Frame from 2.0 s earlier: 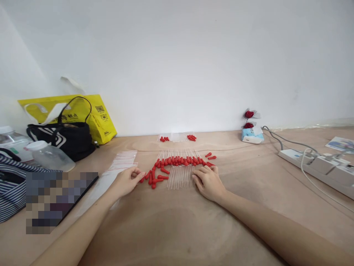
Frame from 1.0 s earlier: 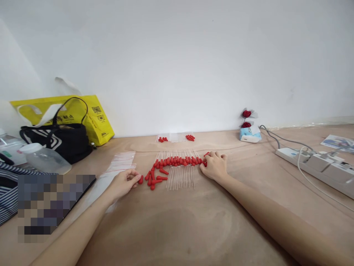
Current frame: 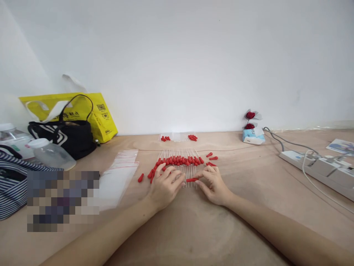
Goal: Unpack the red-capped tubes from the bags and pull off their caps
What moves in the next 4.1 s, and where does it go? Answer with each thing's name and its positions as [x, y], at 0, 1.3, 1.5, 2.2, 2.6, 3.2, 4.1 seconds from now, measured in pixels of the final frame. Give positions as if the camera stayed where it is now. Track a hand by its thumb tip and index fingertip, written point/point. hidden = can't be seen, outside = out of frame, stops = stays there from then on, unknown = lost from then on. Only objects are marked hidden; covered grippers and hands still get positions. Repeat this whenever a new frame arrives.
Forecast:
clear glass tube: [184, 181] [184, 187] [174, 179] [189, 179] [199, 183] [198, 177] hidden
red rubber cap: [192, 180] [190, 187] [205, 179] [213, 161] [214, 165] hidden hidden
left hand: [182, 181]/[185, 178] [182, 185]/[183, 187] [174, 179]/[175, 182] [190, 167]/[190, 165] [199, 171]/[201, 165] [188, 191]/[184, 192] [191, 191]/[188, 193]
right hand: [198, 181]/[194, 180] [195, 189]/[193, 190] [202, 179]/[200, 181] [211, 161]/[213, 161] [208, 166]/[211, 167] [208, 157]/[209, 159] [202, 154]/[205, 159]

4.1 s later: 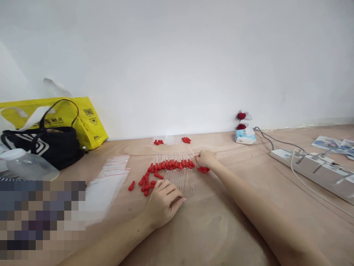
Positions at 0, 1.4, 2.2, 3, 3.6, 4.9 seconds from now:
clear glass tube: [192, 151] [180, 194] [182, 177] [187, 182] hidden hidden
red rubber cap: [197, 160] [187, 193] [204, 158] [208, 161] hidden hidden
clear glass tube: hidden hidden hidden hidden [189, 157] [177, 192]
red rubber cap: hidden hidden hidden [192, 164] [192, 161] [182, 191]
left hand: [184, 197]/[181, 200] [177, 193]/[177, 195] [176, 179]/[179, 183] [187, 176]/[188, 175] [171, 187]/[172, 188] [174, 191]/[174, 194]
right hand: [196, 157]/[199, 162] [191, 195]/[190, 197] [204, 161]/[204, 162] [207, 157]/[210, 162] [189, 162]/[194, 165] [183, 193]/[184, 192]

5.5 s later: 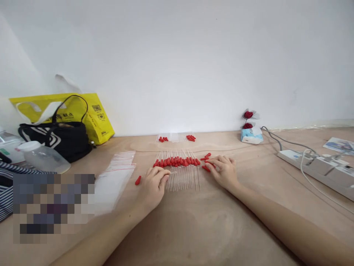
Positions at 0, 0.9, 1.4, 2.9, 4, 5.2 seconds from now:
clear glass tube: [172, 173] [168, 176] [168, 180] hidden hidden hidden
clear glass tube: hidden hidden [190, 165] [183, 187] [175, 173] [193, 176]
red rubber cap: hidden hidden [197, 164] [189, 187] [207, 165] [209, 159]
left hand: [167, 175]/[171, 176] [169, 172]/[170, 170] [164, 175]/[166, 179] [182, 187]/[181, 188] [170, 176]/[175, 177] [192, 167]/[187, 170]
right hand: [208, 165]/[206, 164] [212, 158]/[211, 162] [192, 165]/[194, 166] [192, 188]/[189, 187] [205, 166]/[202, 164] [204, 157]/[206, 160]

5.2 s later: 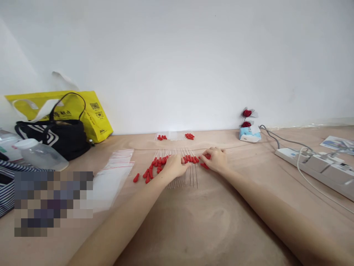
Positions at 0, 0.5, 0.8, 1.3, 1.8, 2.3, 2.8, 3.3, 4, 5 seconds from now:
clear glass tube: hidden [193, 153] [190, 162] [179, 186] [179, 188] [176, 178] [182, 170] [183, 175] hidden hidden
red rubber cap: hidden [197, 159] [198, 161] [188, 185] [187, 188] [204, 164] [213, 159] hidden hidden hidden
clear glass tube: hidden hidden hidden hidden hidden hidden hidden hidden [186, 151] [182, 187]
red rubber cap: hidden hidden hidden hidden hidden hidden hidden hidden [187, 157] [175, 187]
left hand: [189, 165]/[184, 167] [172, 186]/[167, 192] [169, 181]/[171, 178] [177, 186]/[178, 186] [176, 187]/[178, 188] [168, 179]/[172, 181] [180, 172]/[182, 169] [182, 169]/[181, 166] [191, 158]/[186, 162] [174, 188]/[177, 187]
right hand: [201, 155]/[203, 158] [197, 157]/[200, 162] [196, 161]/[198, 163] [187, 189]/[187, 184] [186, 190]/[188, 189] [201, 165]/[200, 164] [214, 155]/[216, 162] [199, 175]/[205, 175] [200, 170]/[201, 174] [187, 187]/[186, 187]

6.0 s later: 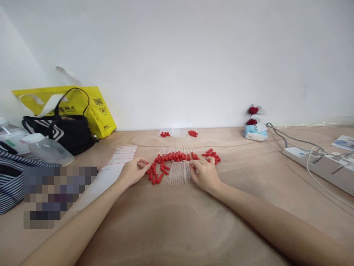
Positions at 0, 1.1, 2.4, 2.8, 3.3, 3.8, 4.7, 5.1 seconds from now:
clear glass tube: hidden [160, 150] [157, 142] [157, 137] [165, 154] [170, 159] [183, 183] [182, 184]
red rubber cap: hidden [158, 157] [152, 149] [153, 146] [159, 164] [162, 167] [177, 184] [176, 184]
left hand: [149, 164]/[146, 163] [159, 158]/[155, 158] [151, 151]/[150, 154] [151, 149]/[151, 152] [155, 167]/[155, 171] [159, 169]/[158, 171] [174, 183]/[178, 184] [174, 183]/[176, 188]
right hand: [193, 166]/[190, 168] [194, 185]/[193, 168] [196, 179]/[196, 166] [194, 179]/[195, 170] [193, 182]/[190, 179] [186, 186]/[185, 179] [186, 182]/[183, 182] [186, 183]/[184, 184]

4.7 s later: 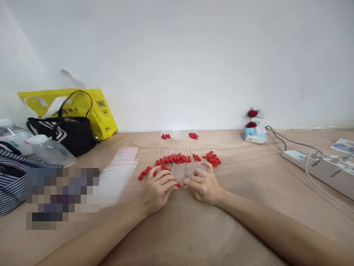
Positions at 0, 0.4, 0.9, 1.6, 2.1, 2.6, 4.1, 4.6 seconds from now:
clear glass tube: [184, 185] [183, 186] [191, 163] [186, 174] hidden hidden hidden hidden
red rubber cap: [178, 185] [177, 186] [152, 164] [146, 171] hidden hidden hidden hidden
clear glass tube: hidden hidden hidden [160, 153] [160, 153] [160, 150] [195, 176] [199, 169]
red rubber cap: hidden hidden hidden [157, 162] [157, 162] hidden [175, 180] [146, 161]
left hand: [176, 184]/[179, 186] [175, 185]/[177, 190] [150, 168]/[154, 163] [144, 169]/[141, 173] [158, 164]/[157, 161] [164, 160]/[165, 160] [176, 181]/[178, 184] [149, 164]/[146, 162]
right hand: [187, 183]/[184, 184] [187, 185]/[185, 185] [199, 169]/[193, 164] [188, 176]/[188, 177] [179, 178]/[184, 174] [197, 176]/[195, 174] [197, 179]/[196, 180] [203, 168]/[195, 162]

